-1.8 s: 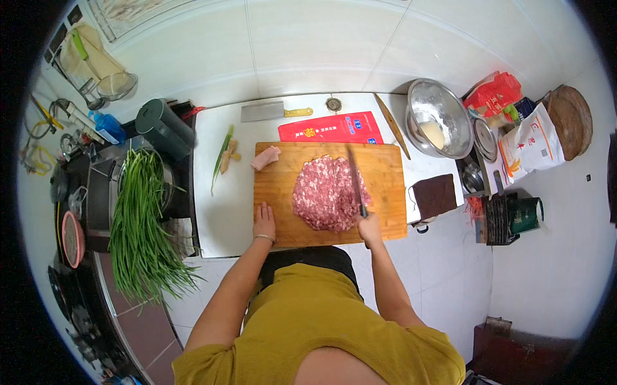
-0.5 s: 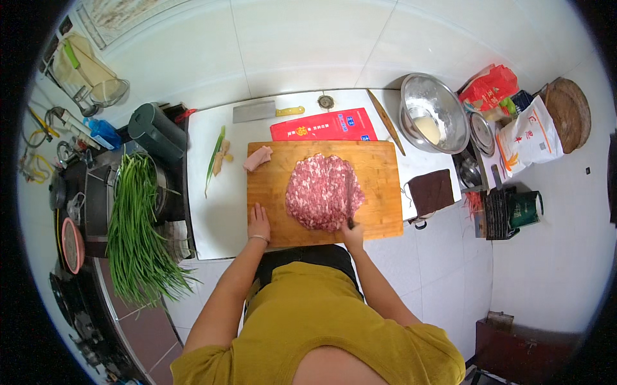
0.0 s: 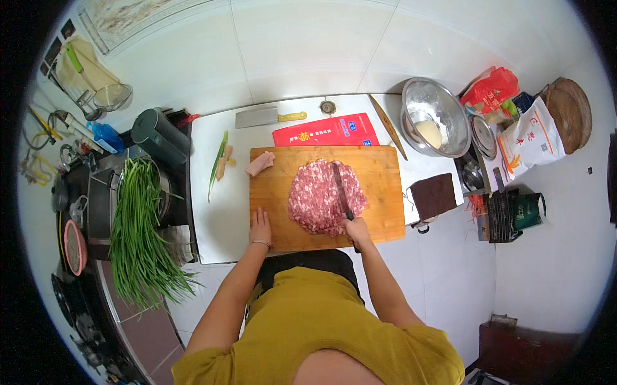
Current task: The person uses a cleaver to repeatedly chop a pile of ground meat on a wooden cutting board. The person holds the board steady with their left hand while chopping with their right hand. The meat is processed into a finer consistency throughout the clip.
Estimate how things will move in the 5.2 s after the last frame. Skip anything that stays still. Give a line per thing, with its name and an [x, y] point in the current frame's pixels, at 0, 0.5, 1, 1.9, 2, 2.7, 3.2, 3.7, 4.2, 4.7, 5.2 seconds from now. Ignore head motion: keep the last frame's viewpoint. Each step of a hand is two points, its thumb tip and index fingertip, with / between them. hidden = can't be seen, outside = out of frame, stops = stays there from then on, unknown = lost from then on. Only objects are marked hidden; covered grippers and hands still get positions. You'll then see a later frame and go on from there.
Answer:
black-handled cleaver: [342, 194] [361, 181] [351, 199] [362, 186] [376, 181] [373, 186] [376, 195] [362, 203] [389, 192] [375, 201] [367, 204]
right hand: [343, 219]/[345, 225] [353, 215]/[354, 219] [351, 223]/[353, 229] [363, 219]/[365, 226] [367, 215]/[370, 222] [371, 221]/[375, 228] [367, 222]/[368, 229] [365, 230]/[368, 235] [379, 225]/[382, 231] [365, 226]/[367, 232] [366, 230]/[369, 235]

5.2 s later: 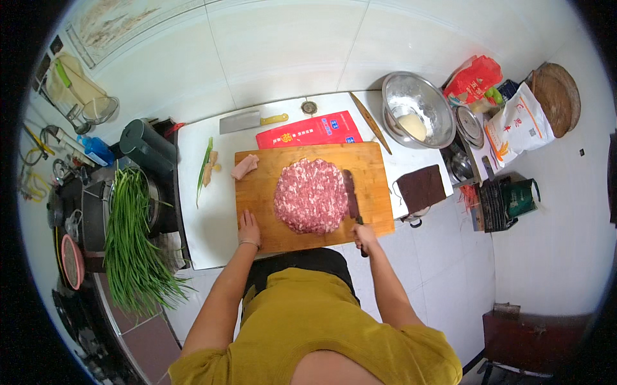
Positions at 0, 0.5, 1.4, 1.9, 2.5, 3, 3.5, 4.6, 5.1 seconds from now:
black-handled cleaver: [353, 200] [371, 182] [352, 191] [334, 191] [336, 196] [319, 195] [316, 170] [327, 188] [335, 195]
right hand: [354, 227]/[357, 232] [360, 217]/[364, 224] [343, 219]/[345, 224] [335, 214]/[339, 220] [333, 218]/[334, 223] [322, 220]/[327, 225] [316, 210]/[320, 215] [329, 221]/[332, 227] [333, 217]/[335, 223]

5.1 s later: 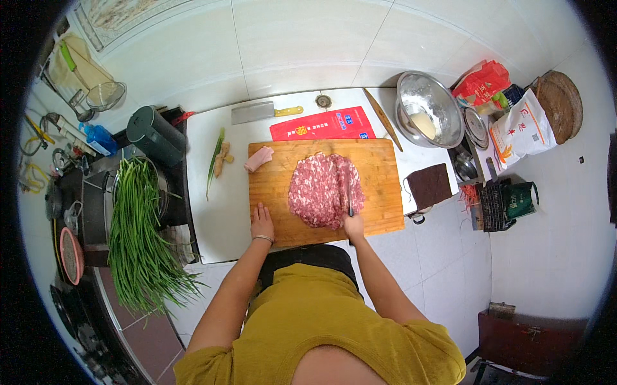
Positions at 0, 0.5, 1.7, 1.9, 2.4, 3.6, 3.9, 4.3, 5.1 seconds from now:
black-handled cleaver: [348, 190] [349, 179] [364, 157] [346, 176] [344, 153] [353, 145] [335, 152] [330, 148] [328, 145]
left hand: [273, 239]/[264, 207] [269, 234]/[263, 208] [265, 226]/[262, 209] [269, 229]/[264, 206] stops
right hand: [346, 211]/[348, 217] [351, 203]/[354, 208] [363, 193]/[362, 199] [352, 199]/[353, 203] [347, 190]/[349, 194] [344, 187]/[347, 190] [338, 188]/[341, 194] [331, 191]/[335, 196] [326, 186]/[330, 190]

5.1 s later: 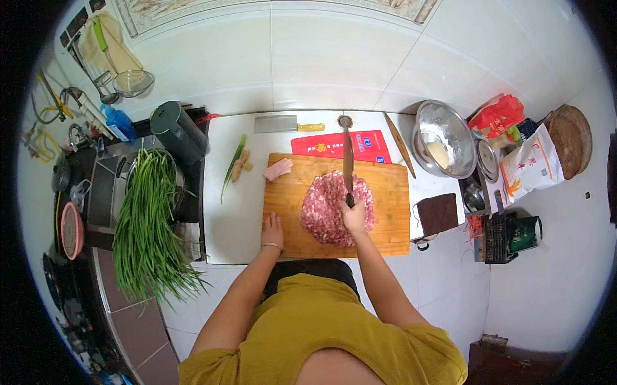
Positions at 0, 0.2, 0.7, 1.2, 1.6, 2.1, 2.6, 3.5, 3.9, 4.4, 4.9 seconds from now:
black-handled cleaver: [348, 165] [338, 186] [348, 168] [342, 191] [338, 191] [342, 179] [353, 172] [336, 188] [335, 188] [353, 170] [337, 197]
right hand: [341, 204]/[344, 209] [341, 210]/[343, 216] [344, 208]/[347, 214] [344, 211]/[346, 217] [343, 211]/[347, 215] [344, 209]/[348, 214] [345, 207]/[347, 213] [340, 213]/[344, 218] [339, 213]/[343, 218] [344, 209]/[348, 216] [338, 217]/[343, 221]

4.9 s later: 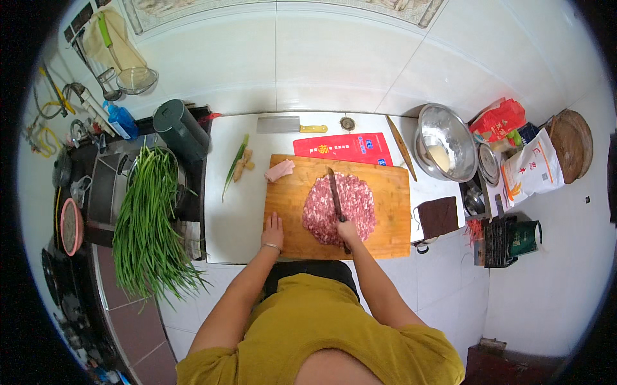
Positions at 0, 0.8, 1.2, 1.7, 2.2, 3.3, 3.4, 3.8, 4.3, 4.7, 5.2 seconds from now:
black-handled cleaver: [336, 198] [323, 195] [323, 198] [338, 177] [329, 195] [335, 198] [328, 192] [335, 189] [357, 173] [351, 175] [334, 199]

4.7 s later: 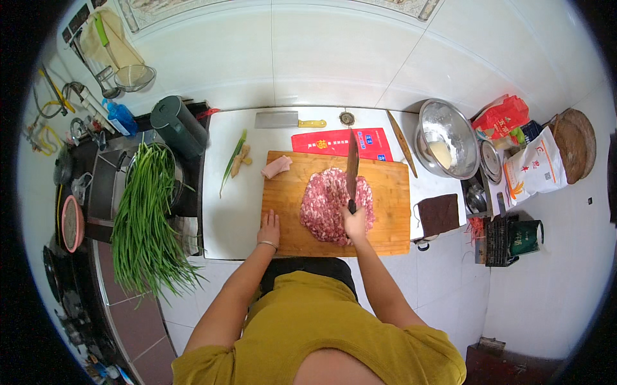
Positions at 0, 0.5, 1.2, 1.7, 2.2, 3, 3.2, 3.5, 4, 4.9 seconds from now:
black-handled cleaver: [352, 171] [334, 195] [330, 199] [318, 192] [323, 184] [344, 188] [327, 194] [327, 198] [336, 182] [353, 196]
right hand: [342, 210]/[343, 215] [336, 220]/[342, 223] [329, 221]/[335, 226] [325, 224]/[331, 227] [319, 225]/[324, 228] [332, 221]/[336, 226] [330, 223]/[336, 227] [330, 223]/[338, 228] [333, 221]/[337, 224] [347, 220]/[351, 224]

